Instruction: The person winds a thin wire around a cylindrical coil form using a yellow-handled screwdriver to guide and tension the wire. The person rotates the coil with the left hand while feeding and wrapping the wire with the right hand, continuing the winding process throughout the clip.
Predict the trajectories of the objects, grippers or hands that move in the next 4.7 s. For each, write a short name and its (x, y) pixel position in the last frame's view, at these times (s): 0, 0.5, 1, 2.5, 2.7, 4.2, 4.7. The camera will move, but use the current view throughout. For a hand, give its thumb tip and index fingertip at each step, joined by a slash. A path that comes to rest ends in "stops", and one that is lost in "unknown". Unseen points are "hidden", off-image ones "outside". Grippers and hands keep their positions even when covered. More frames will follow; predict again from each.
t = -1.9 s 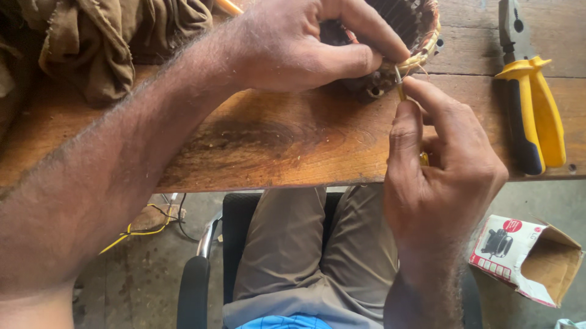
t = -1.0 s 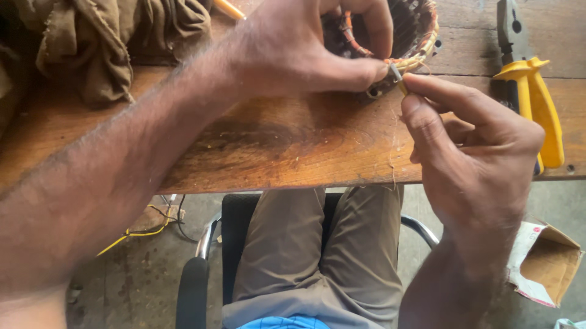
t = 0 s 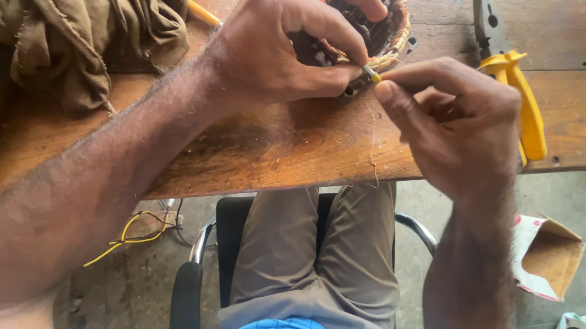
cylindrical motor stator coil: (361, 32) (361, 34) (363, 35) (354, 42) (353, 40) hidden hidden
yellow-handled screwdriver: (377, 79) (419, 96) (416, 108) (458, 106) (453, 103) (404, 118) (396, 123)
thin pale wire: (373, 142) (373, 142) (373, 142) (373, 142) (373, 142) (362, 143) (361, 137)
left hand: (347, 78)/(352, 66) (348, 78)/(352, 48) (350, 79)/(351, 61) (353, 53)/(359, 51) (353, 52)/(359, 42) unknown
right hand: (386, 89)/(390, 81) (396, 75)/(409, 79) (389, 85)/(400, 88) (448, 69)/(450, 78) (441, 74)/(440, 81) (405, 102)/(387, 89) (387, 100)/(382, 97)

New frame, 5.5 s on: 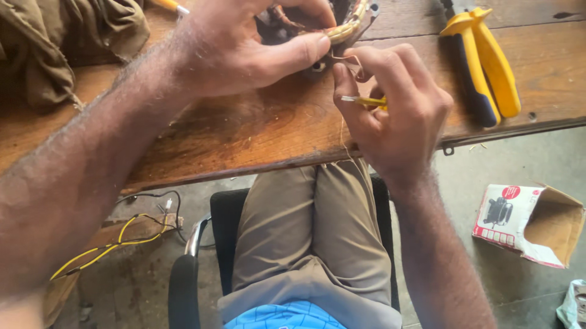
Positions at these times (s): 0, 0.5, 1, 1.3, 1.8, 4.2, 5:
cylindrical motor stator coil: (320, 20) (318, 18) (330, 23) (336, 26) (375, 46) (320, 14) (330, 12)
yellow-handled screwdriver: (371, 101) (366, 102) (424, 29) (498, 44) (408, 152) hidden (427, 98)
thin pale wire: (346, 114) (345, 107) (339, 105) (339, 105) (339, 105) (424, 161) (398, 116)
right hand: (338, 69)/(353, 54) (333, 72)/(355, 54) (430, 46)/(404, 50) (480, 59)/(472, 38) (387, 146)/(396, 122) outside (389, 104)/(387, 93)

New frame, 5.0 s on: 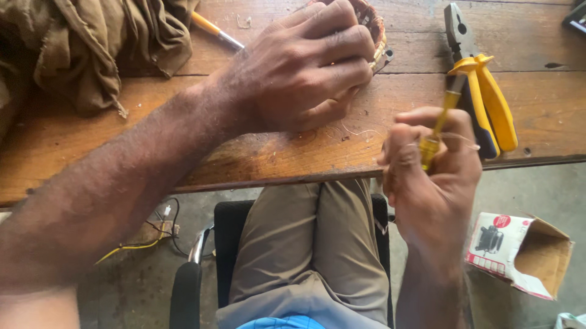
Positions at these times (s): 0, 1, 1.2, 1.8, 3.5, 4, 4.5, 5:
cylindrical motor stator coil: (353, 46) (344, 45) (348, 53) (345, 43) (337, 43) (336, 44) (339, 44) (342, 43)
yellow-handled screwdriver: (438, 128) (375, 121) (383, 124) (391, 120) (565, 299) (550, 265) (502, 228) (413, 171)
thin pale wire: (412, 143) (353, 115) (348, 106) (345, 106) (398, 131) (417, 136) stops
left hand: (350, 91)/(355, 75) (348, 108)/(388, 72) (350, 95)/(394, 49) (318, 85)/(325, 65) (333, 102)/(311, 86) (338, 99)/(312, 86) (340, 84)/(323, 79) (337, 87)/(331, 64)
right hand: (403, 131)/(400, 121) (348, 117)/(354, 92) (359, 122)/(359, 118) (363, 114)/(358, 122) outside outside/(575, 254) (536, 221)/(521, 203) (398, 168)/(415, 150)

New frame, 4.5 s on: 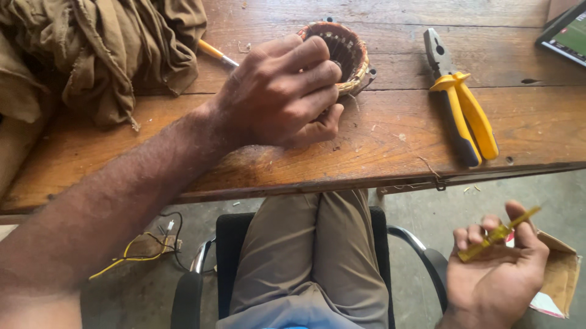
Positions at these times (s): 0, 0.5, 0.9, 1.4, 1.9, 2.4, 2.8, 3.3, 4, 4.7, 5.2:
cylindrical motor stator coil: (330, 64) (333, 63) (336, 62) (339, 64) (334, 64) (336, 65) (336, 62) (337, 64) (334, 74) (343, 70) (346, 71)
yellow-handled screwdriver: (496, 236) (401, 178) (373, 134) (386, 100) (365, 80) (372, 94) (334, 137) (376, 97) (364, 70) (364, 129) (421, 122)
left hand: (332, 100)/(316, 95) (330, 102)/(324, 81) (331, 104)/(322, 83) (331, 124)/(336, 77) (329, 120)/(340, 68) (330, 124)/(314, 73) (315, 121)/(302, 74) (324, 127)/(310, 74) (322, 128)/(323, 80) (324, 132)/(321, 80) (335, 132)/(319, 84)
right hand: (528, 229)/(513, 212) (387, 175)/(401, 158) (358, 129)/(365, 110) (363, 106)/(362, 86) (371, 74)/(387, 66) (356, 104)/(362, 81) (321, 156)/(320, 115) (349, 97)/(367, 89) (352, 59)/(367, 60) (344, 120)/(352, 107) (375, 111)/(387, 97)

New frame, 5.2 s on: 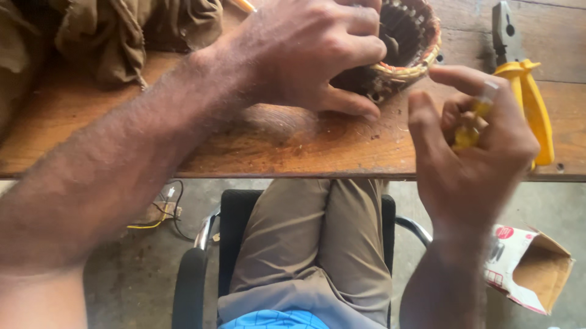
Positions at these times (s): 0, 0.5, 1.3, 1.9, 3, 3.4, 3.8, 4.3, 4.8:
cylindrical motor stator coil: (394, 46) (395, 46) (394, 44) (390, 46) (391, 42) (388, 43) (404, 37) (388, 46) (387, 44)
yellow-handled screwdriver: (476, 117) (454, 116) (453, 102) (439, 78) (425, 104) (521, 109) (407, 146) (526, 218) (498, 255)
thin pale wire: hidden hidden (402, 83) (384, 79) (400, 83) (418, 123) (446, 126) (475, 129) (473, 153)
left hand: (369, 117)/(358, 59) (367, 117)/(353, 60) (374, 119)/(354, 62) (369, 92)/(368, 64) (391, 78)/(394, 76) (401, 96)/(393, 91) (408, 79)/(444, 79) (367, 36)/(400, 25) (374, 108)/(397, 89)
right hand: (422, 98)/(440, 83) (409, 95)/(422, 89) (404, 89)/(410, 87) (395, 76)/(394, 84) (390, 90)/(393, 87) (550, 58)/(498, 63) (369, 138)/(371, 126) (574, 203)/(537, 195) outside/(582, 279)

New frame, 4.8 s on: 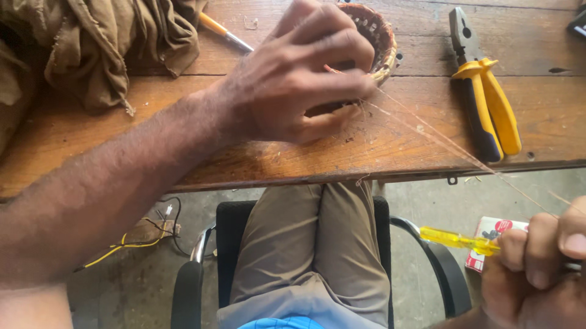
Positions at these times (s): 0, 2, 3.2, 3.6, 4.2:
yellow-handled screwdriver: (485, 246) hidden (301, 269) (351, 247) (387, 149)
thin pale wire: (453, 148) (337, 92) (343, 85) hidden hidden
left hand: (349, 112)/(366, 93) (334, 44)/(332, 44) (339, 43)/(340, 25) unknown

